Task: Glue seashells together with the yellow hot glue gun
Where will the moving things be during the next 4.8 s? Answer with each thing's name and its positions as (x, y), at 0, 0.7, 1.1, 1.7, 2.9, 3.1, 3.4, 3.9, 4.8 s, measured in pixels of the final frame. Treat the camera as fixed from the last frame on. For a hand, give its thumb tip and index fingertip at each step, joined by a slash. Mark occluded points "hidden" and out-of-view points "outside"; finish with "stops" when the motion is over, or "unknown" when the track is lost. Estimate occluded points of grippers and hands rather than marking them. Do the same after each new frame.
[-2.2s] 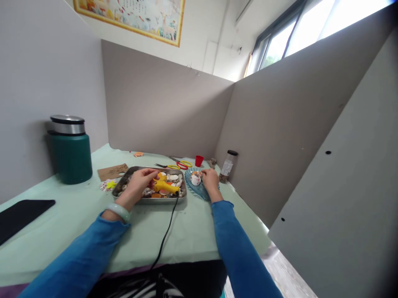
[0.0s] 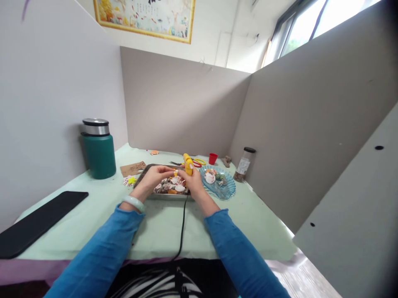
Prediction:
small white seashell: (176, 172) (178, 173) (171, 170) (169, 168) stops
left hand: (176, 174)/(174, 174) (179, 175)/(178, 175) (172, 169)/(171, 168) (170, 169)/(168, 168) stops
right hand: (180, 171)/(183, 167) (181, 173)/(184, 168) (188, 169)/(183, 174) (186, 174)/(182, 180) stops

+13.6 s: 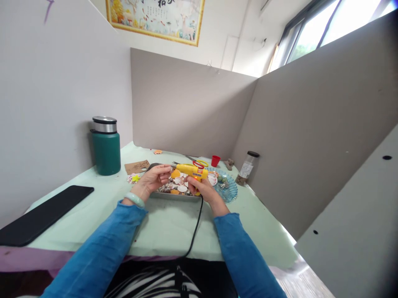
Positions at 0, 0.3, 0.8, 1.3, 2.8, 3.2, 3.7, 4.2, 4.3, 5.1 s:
yellow hot glue gun: (194, 171) (193, 172) (193, 171) (193, 172) (198, 167) (198, 165) (198, 166) (203, 164) stops
small white seashell: (172, 169) (170, 167) (170, 167) (170, 168) (176, 170) (183, 175) (184, 175) hidden hidden hidden
left hand: (172, 170)/(170, 169) (171, 168)/(169, 168) (171, 169)/(169, 169) (171, 169)/(170, 168) (176, 172)/(171, 172) (184, 177)/(180, 176) (185, 178)/(181, 177) (172, 170)/(169, 169) (168, 170)/(166, 170) (172, 181)/(173, 178)
right hand: (187, 178)/(187, 184) (187, 179)/(189, 187) (187, 178)/(187, 184) (187, 178)/(187, 185) (189, 174)/(188, 176) (186, 175)/(188, 170) (186, 177)/(188, 170) (192, 172)/(194, 165) stops

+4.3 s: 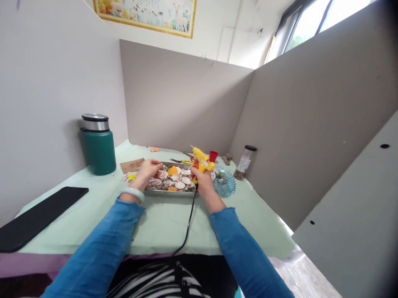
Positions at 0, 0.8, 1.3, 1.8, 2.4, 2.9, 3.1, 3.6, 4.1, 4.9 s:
tiny pale seashell: hidden hidden (175, 168) (179, 166) (185, 167) (186, 169) (187, 169) hidden hidden hidden
left hand: (165, 167)/(163, 167) (170, 178)/(170, 176) (175, 169)/(174, 167) (179, 168)/(178, 165) (185, 169)/(183, 169) (185, 170)/(186, 170) (184, 170)/(186, 172) (182, 169)/(184, 168) (161, 175)/(166, 175) (171, 178)/(172, 178)
right hand: (191, 168)/(194, 161) (190, 169)/(193, 164) (190, 169)/(192, 164) (189, 170)/(191, 163) (187, 172)/(188, 165) (186, 172)/(187, 167) (186, 173)/(187, 166) (186, 173)/(187, 166) (189, 172)/(191, 165) (189, 172)/(191, 165)

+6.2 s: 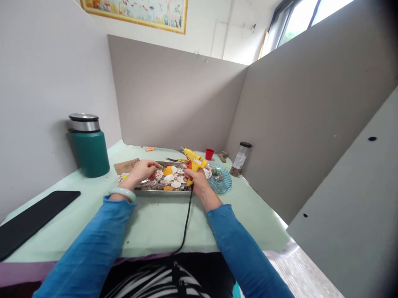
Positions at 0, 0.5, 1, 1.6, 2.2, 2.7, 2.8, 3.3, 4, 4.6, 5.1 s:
tiny brownish seashell: hidden hidden hidden hidden (164, 173) (172, 168) (175, 167) (177, 169) (179, 170) stops
left hand: (157, 170)/(161, 170) (160, 182)/(163, 182) (159, 181)/(161, 181) (165, 182)/(163, 184) (166, 177)/(164, 176) (174, 171)/(173, 169) (176, 171)/(176, 169) (179, 170)/(176, 170) (181, 171)/(177, 170) stops

